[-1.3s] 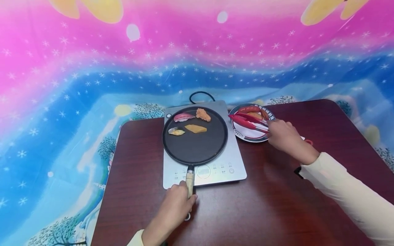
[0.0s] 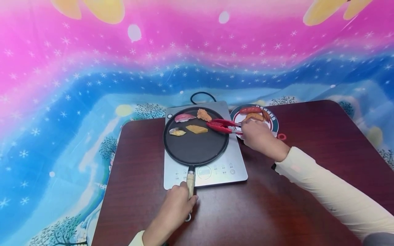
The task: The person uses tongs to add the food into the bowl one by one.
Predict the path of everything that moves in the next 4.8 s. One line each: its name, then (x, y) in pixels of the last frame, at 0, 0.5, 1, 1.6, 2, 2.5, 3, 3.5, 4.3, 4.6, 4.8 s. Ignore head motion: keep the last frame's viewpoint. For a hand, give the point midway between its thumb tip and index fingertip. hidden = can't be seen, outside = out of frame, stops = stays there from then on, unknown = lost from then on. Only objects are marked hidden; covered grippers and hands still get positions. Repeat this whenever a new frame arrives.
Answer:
red kitchen tongs: (231, 127) (230, 126) (230, 127) (234, 126) (247, 116) (280, 115) (278, 117) (276, 117) (279, 118) (279, 115) (271, 112)
small brown meat piece: (266, 115) (266, 115) (266, 115) (266, 115) (266, 115) (266, 115) (266, 115) (267, 116) (268, 115) (265, 111) (256, 107)
right hand: (246, 134) (244, 132) (244, 133) (246, 130) (258, 123) (290, 126) (288, 130) (286, 130) (289, 131) (288, 126) (282, 122)

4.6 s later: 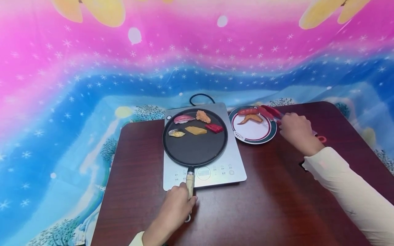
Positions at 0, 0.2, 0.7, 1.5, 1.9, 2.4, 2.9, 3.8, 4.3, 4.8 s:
red kitchen tongs: (276, 116) (269, 113) (242, 118) (202, 139) (198, 141) (195, 142) (196, 144) (209, 131) (258, 122) (273, 125)
small brown meat piece: (263, 112) (254, 109) (222, 113) (184, 139) (181, 141) stops
right hand: (286, 127) (280, 123) (253, 126) (211, 144) (207, 147) (204, 147) (204, 148) (218, 134) (268, 126) (283, 133)

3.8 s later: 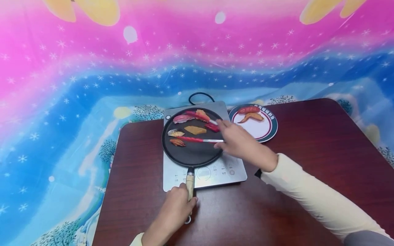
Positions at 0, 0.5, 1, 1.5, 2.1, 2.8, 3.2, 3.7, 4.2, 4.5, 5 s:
red kitchen tongs: (208, 131) (258, 121) (274, 123) (273, 124) (273, 126) (273, 126) (272, 127) (271, 126) (259, 127) (250, 133) (231, 139)
golden bent chicken wing: (252, 116) (252, 116) (252, 116) (252, 116) (249, 119) (248, 120) (247, 121) (245, 119) (229, 120) (216, 127) (202, 139)
right hand: (218, 134) (269, 125) (284, 132) (284, 133) (283, 131) (283, 132) (282, 134) (281, 131) (270, 131) (258, 136) (242, 143)

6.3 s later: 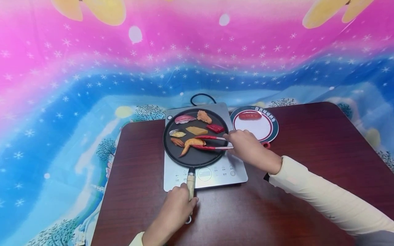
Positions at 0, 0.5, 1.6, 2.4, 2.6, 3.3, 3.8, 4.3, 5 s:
red kitchen tongs: (218, 143) (219, 142) (228, 134) (269, 117) (270, 117) (269, 121) stops
right hand: (228, 145) (228, 145) (239, 135) (278, 118) (280, 118) (280, 122) stops

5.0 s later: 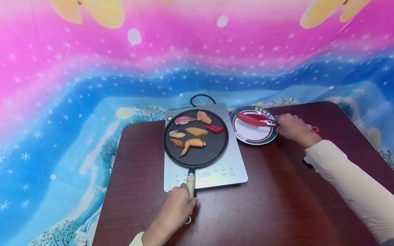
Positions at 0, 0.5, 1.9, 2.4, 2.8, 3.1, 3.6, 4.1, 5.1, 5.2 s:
red kitchen tongs: (268, 122) (254, 123) (226, 144) (226, 144) (226, 144) (227, 144) (230, 139) (253, 119) (266, 131) (266, 131)
red sausage: (247, 119) (232, 123) (207, 152) stops
right hand: (278, 124) (265, 124) (237, 142) (236, 143) (237, 142) (238, 142) (240, 138) (264, 122) (277, 135) (277, 135)

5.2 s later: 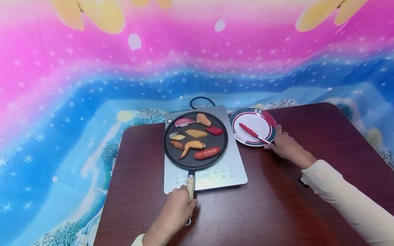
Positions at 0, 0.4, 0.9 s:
right hand: (276, 136) (278, 141) (278, 150)

